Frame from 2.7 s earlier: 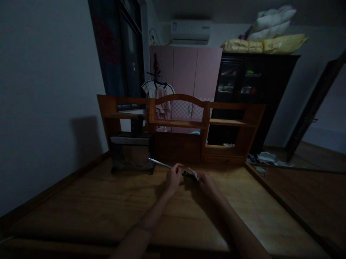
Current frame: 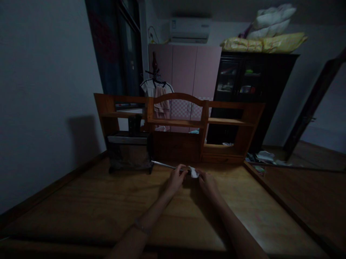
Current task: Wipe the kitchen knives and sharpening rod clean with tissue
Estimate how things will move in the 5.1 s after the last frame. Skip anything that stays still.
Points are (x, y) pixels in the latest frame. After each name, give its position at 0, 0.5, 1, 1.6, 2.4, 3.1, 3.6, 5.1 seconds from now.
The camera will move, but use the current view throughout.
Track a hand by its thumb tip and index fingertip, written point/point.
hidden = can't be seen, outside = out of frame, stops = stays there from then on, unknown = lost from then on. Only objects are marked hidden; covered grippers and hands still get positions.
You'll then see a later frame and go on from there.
left hand: (187, 171)/(187, 167) (187, 171)/(186, 172) (187, 169)/(185, 171) (185, 170)/(185, 172) stops

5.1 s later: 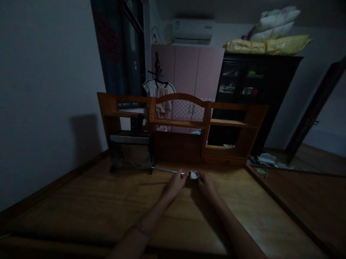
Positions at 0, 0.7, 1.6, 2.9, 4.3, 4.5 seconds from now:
right hand: (200, 179)/(195, 173) (199, 180)/(194, 173) (196, 178)/(190, 172) (196, 176)/(191, 174) (196, 175)/(193, 179) (195, 175)/(194, 181)

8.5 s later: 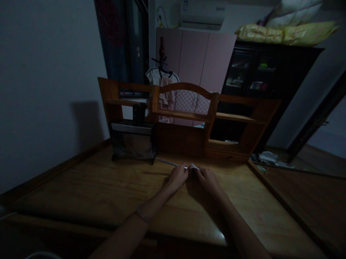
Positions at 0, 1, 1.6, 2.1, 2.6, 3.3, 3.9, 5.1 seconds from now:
white tissue: (194, 166) (196, 166) (194, 170) (195, 168) (194, 165) (196, 161) (201, 173) (194, 163)
left hand: (188, 168)/(187, 169) (190, 170)/(188, 170) (191, 178)/(191, 173) (190, 175)/(195, 174) (188, 168)/(186, 167) (188, 164)/(185, 165) (195, 170)/(192, 170) (191, 166)/(189, 166)
right hand: (197, 169)/(194, 172) (197, 170)/(195, 171) (196, 173)/(194, 174) (197, 170)/(196, 177) (198, 169)/(195, 166) (200, 167)/(195, 160) (204, 165)/(201, 174) (202, 165)/(195, 163)

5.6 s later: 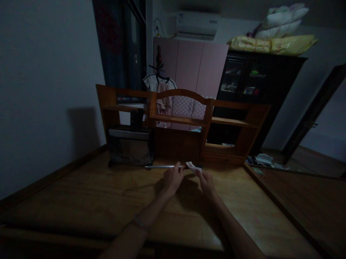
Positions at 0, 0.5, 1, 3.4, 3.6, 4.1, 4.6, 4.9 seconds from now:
sharpening rod with black handle: (175, 167) (182, 167) (186, 168) (179, 164) (183, 166) stops
white tissue: (192, 166) (192, 179) (194, 175) (204, 171) (198, 169) (201, 169) stops
left hand: (184, 167)/(181, 168) (189, 166)/(188, 168) (192, 169)/(190, 170) (186, 163)/(185, 167) (189, 166)/(188, 169) stops
right hand: (197, 171)/(192, 173) (196, 169)/(190, 170) (200, 168)/(195, 167) (210, 170)/(208, 167) (207, 167)/(203, 162) (210, 168)/(206, 162) (207, 166)/(202, 162) (210, 167)/(205, 161)

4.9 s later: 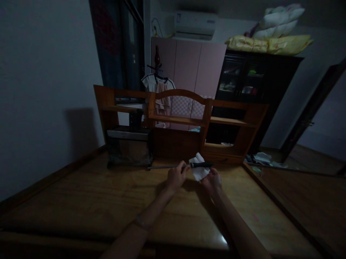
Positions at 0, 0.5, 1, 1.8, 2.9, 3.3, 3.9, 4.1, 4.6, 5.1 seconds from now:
white tissue: (199, 167) (208, 165) (198, 160) (202, 166) (205, 172) (207, 165) (201, 166) (201, 166) (200, 166) (196, 166)
right hand: (209, 167)/(205, 161) (217, 167)/(214, 161) (205, 167)/(202, 160) (207, 168)/(200, 165) (207, 169)/(205, 173) (214, 166)/(207, 169) (205, 167)/(197, 167) stops

